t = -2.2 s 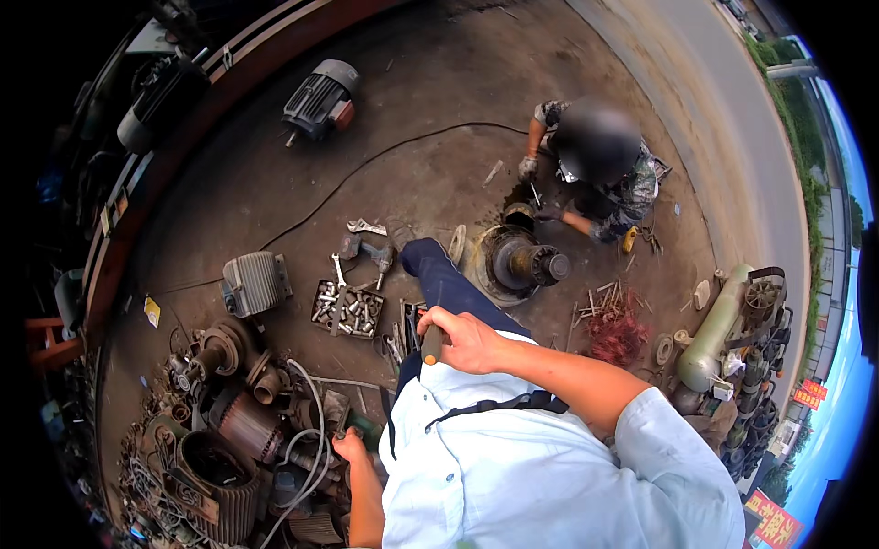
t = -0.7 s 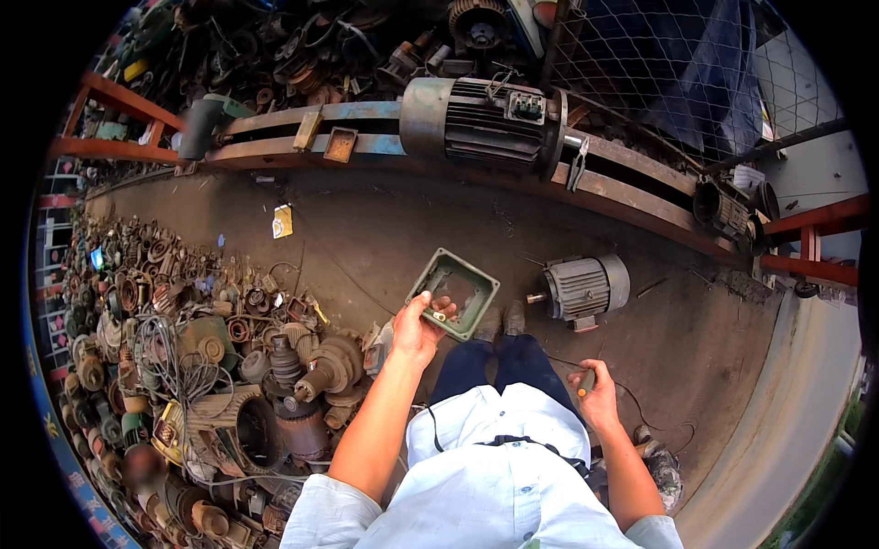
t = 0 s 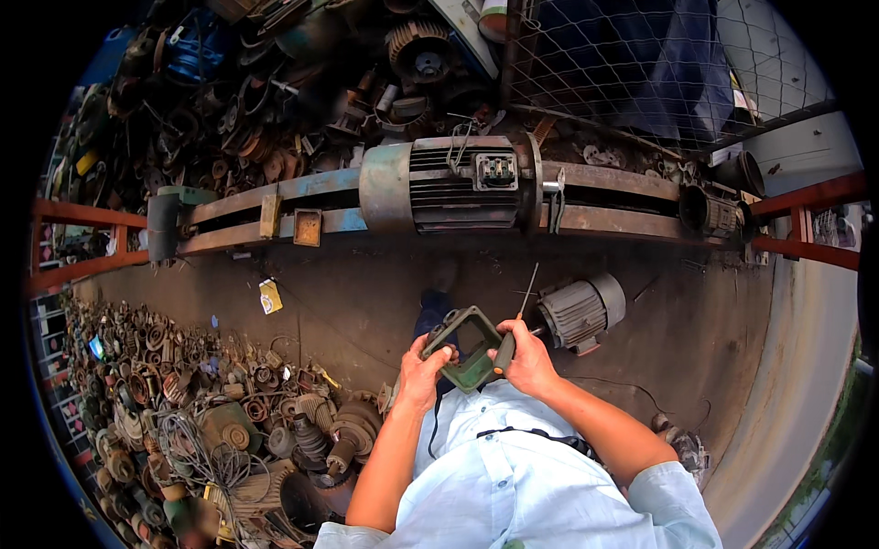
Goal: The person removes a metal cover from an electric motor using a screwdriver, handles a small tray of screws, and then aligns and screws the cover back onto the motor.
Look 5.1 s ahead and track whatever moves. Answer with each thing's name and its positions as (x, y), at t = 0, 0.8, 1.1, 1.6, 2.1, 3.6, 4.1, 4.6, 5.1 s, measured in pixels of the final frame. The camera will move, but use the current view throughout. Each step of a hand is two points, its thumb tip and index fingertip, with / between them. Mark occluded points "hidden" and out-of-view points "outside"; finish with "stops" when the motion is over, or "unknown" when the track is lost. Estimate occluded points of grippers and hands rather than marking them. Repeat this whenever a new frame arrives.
green metal terminal box housing: (464, 349) (447, 273) (403, 266) (329, 294) (323, 281) (339, 395) (359, 403) (390, 420) (430, 467)
rusty orange and grey terminal box housing: hidden hidden hidden hidden hidden (395, 432) (411, 425) (432, 420) (428, 441)
long screwdriver with dark and orange handle: (518, 318) (519, 282) (492, 285) (475, 308) (429, 307) (316, 392) (336, 398) (370, 424) (392, 392)
left hand: (447, 349)/(443, 337) (435, 274)/(434, 259) (388, 266)/(383, 263) (325, 299)/(314, 286) (313, 289)/(311, 272) (392, 423)/(405, 436) (420, 426)/(424, 419) (440, 418)/(444, 406) (427, 436)/(466, 434)
right hand: (492, 354)/(503, 328) (488, 311)/(499, 280) (461, 310)/(472, 289) (455, 332)/(463, 306) (408, 314)/(418, 303) (326, 389)/(322, 392) (348, 397)/(342, 396) (379, 420)/(373, 421) (436, 457)/(438, 440)

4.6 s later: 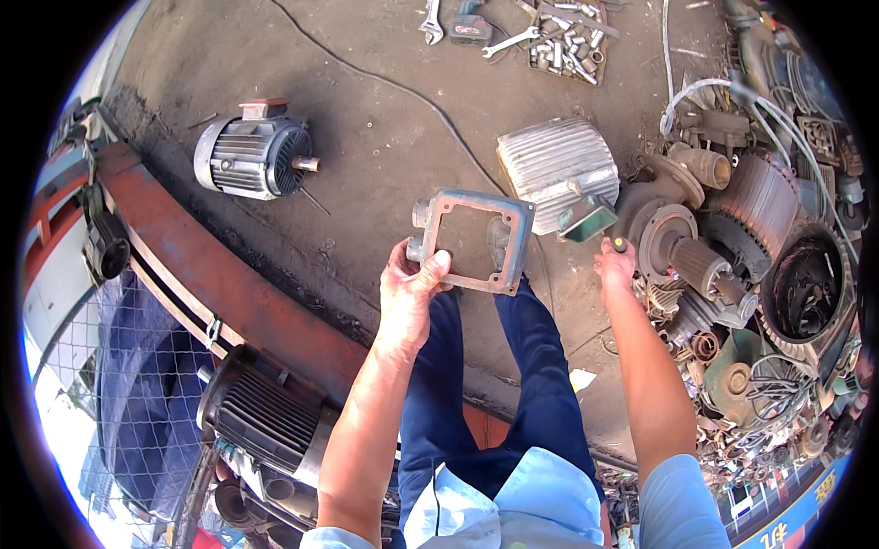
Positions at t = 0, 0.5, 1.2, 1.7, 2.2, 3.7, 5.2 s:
green metal terminal box housing: (588, 220) (433, 397) hidden hidden hidden hidden hidden
rusty orange and grey terminal box housing: (474, 242) (398, 412) (274, 447) (251, 411) (256, 411) (257, 412) (250, 399)
long screwdriver with dark and orange handle: (618, 244) (487, 338) (240, 473) (223, 417) (227, 415) (231, 417) (265, 411)
left hand: (442, 253)/(431, 244) (320, 506)/(247, 457) (271, 496)/(268, 479) (242, 458)/(240, 446) (245, 456)/(244, 445) (246, 455)/(244, 445) (311, 456)/(313, 454)
right hand: (600, 238)/(613, 236) (388, 402)/(372, 386) (237, 473)/(228, 456) (227, 424)/(219, 410) (230, 422)/(222, 407) (231, 423)/(224, 407) (271, 419)/(268, 406)

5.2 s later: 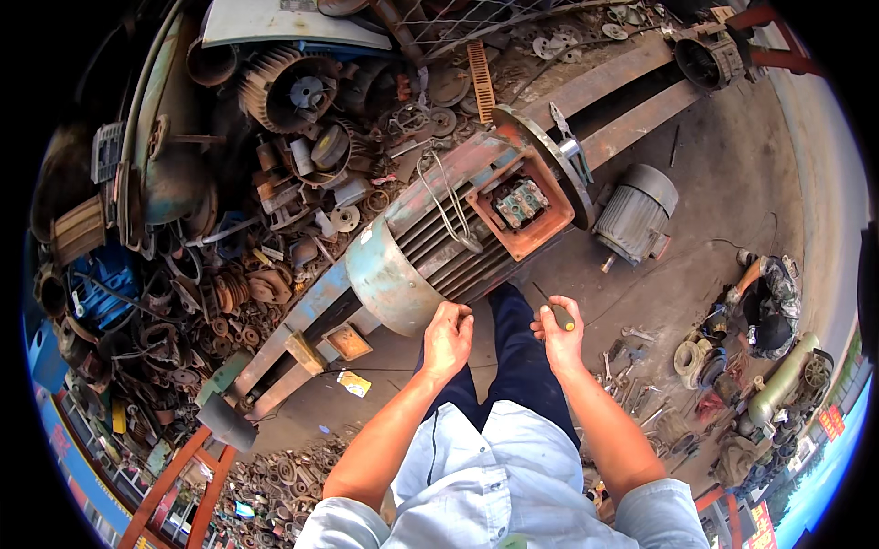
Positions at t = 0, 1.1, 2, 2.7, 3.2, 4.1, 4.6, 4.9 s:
rusty orange and grey terminal box housing: (519, 203) (505, 198) (508, 200) (511, 212) (402, 285) (412, 283) stops
long screwdriver with dark and orange handle: (554, 307) (556, 250) (552, 246) (570, 282) (567, 340) (542, 296) (539, 294) (537, 306)
left hand: (469, 317)/(467, 314) (476, 183)/(465, 163) (479, 187)/(471, 171) (469, 202)/(454, 174) (371, 282)/(361, 266) (517, 277)/(521, 250) (498, 255)/(500, 232) (491, 261)/(504, 240)
right hand: (543, 307)/(549, 300) (536, 248)/(538, 247) (531, 243)/(534, 248) (544, 270)/(550, 269) (558, 398)/(574, 355) (554, 338)/(558, 311) (554, 330)/(551, 308) (549, 343)/(548, 322)

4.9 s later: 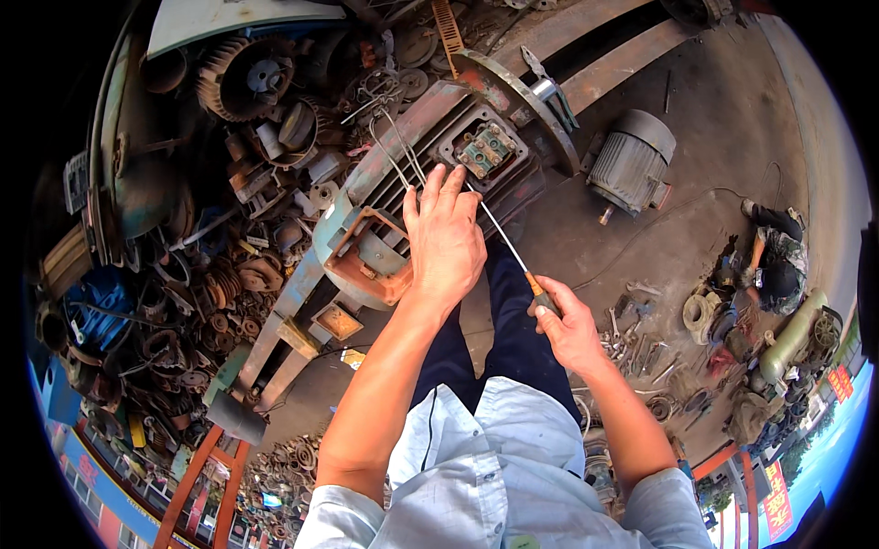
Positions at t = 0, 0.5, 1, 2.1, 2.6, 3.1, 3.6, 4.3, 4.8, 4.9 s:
rusty orange and grey terminal box housing: (371, 255) (379, 253) (437, 240) (483, 149) (482, 150) (483, 150) (483, 150) hidden hidden hidden
long screwdriver with dark and orange handle: (522, 268) (460, 245) (534, 234) (564, 145) (565, 142) (557, 232) (514, 276) (411, 342) (356, 361) (346, 356)
left hand: (461, 222)/(473, 196) (343, 256)/(321, 235) (388, 245)/(363, 206) (430, 135)/(415, 118) (429, 140)/(418, 125) (371, 239)/(354, 218) (505, 411)/(504, 409) (538, 404)/(549, 399) (567, 386)/(567, 383) (570, 378)/(569, 375)
right hand: (539, 309)/(536, 284) (440, 293)/(452, 279) (487, 260)/(497, 263) (520, 170)/(527, 175) (524, 168)/(530, 171) (533, 262)/(538, 270) (544, 295)/(551, 292) (437, 342)/(435, 338) (371, 354)/(373, 351) (362, 346)/(363, 343)

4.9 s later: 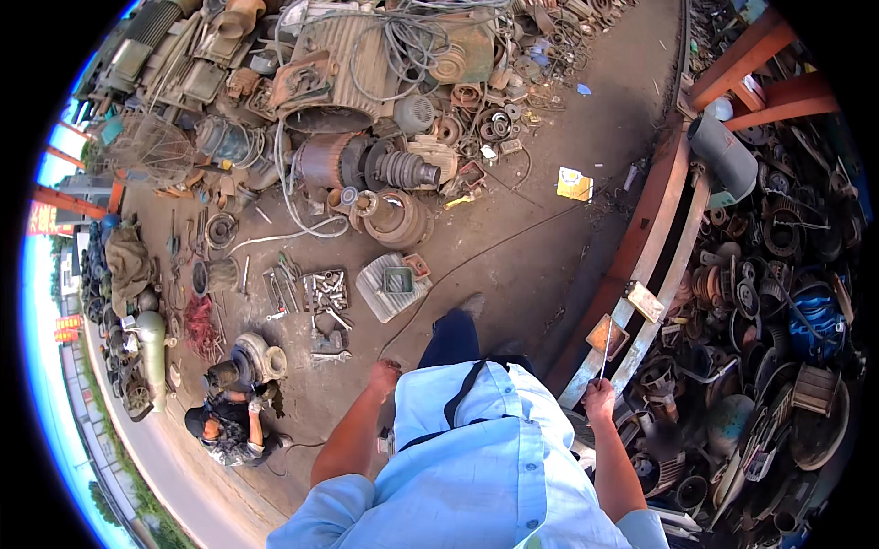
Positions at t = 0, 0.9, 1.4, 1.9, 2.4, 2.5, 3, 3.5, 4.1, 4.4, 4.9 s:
long screwdriver with dark and orange handle: (604, 364) (618, 247) (617, 251) (635, 275) (642, 228) (649, 172) (658, 106) (680, 62) (702, 39) (715, 32) (702, 2)
left hand: (399, 371)/(399, 367) (445, 355)/(448, 363) (452, 361)/(455, 356) (421, 330)/(418, 335) (440, 217)/(443, 211) (462, 186)/(470, 181) (500, 118)/(503, 120) outside (612, 1)/(612, 4) outside outside
right hand: (590, 385)/(589, 386) (617, 276)/(614, 274) (622, 281)/(621, 278) (633, 307)/(631, 306) (640, 248)/(636, 246) (648, 190)/(643, 188) (657, 114)/(656, 120) (676, 64)/(674, 66) (707, 43)/(705, 44) (714, 32)/(713, 33) (703, 1)/(702, 5)

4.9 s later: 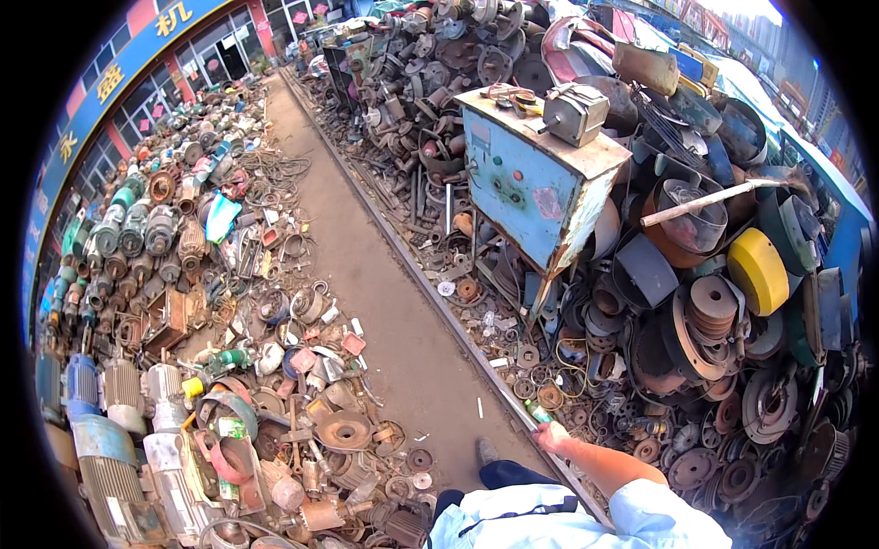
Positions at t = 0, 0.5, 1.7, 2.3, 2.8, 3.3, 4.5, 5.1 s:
long screwdriver with dark and orange handle: (529, 421) (503, 351) (381, 159) (359, 145) (338, 118) (339, 117) (324, 110) (319, 105)
left hand: (407, 526)/(409, 527) (354, 417)/(356, 422) (311, 270)/(311, 273) (268, 197)/(269, 198) (271, 169)/(273, 169) (263, 147)/(264, 147) (307, 97)/(306, 98) (304, 108)/(304, 110)
right hand: (536, 435)/(538, 435) (520, 367)/(520, 367) (381, 160)/(387, 162) (359, 144)/(363, 146) (337, 119)/(340, 121) (336, 117)/(337, 120) (317, 112)/(316, 113) (313, 106)/(313, 107)

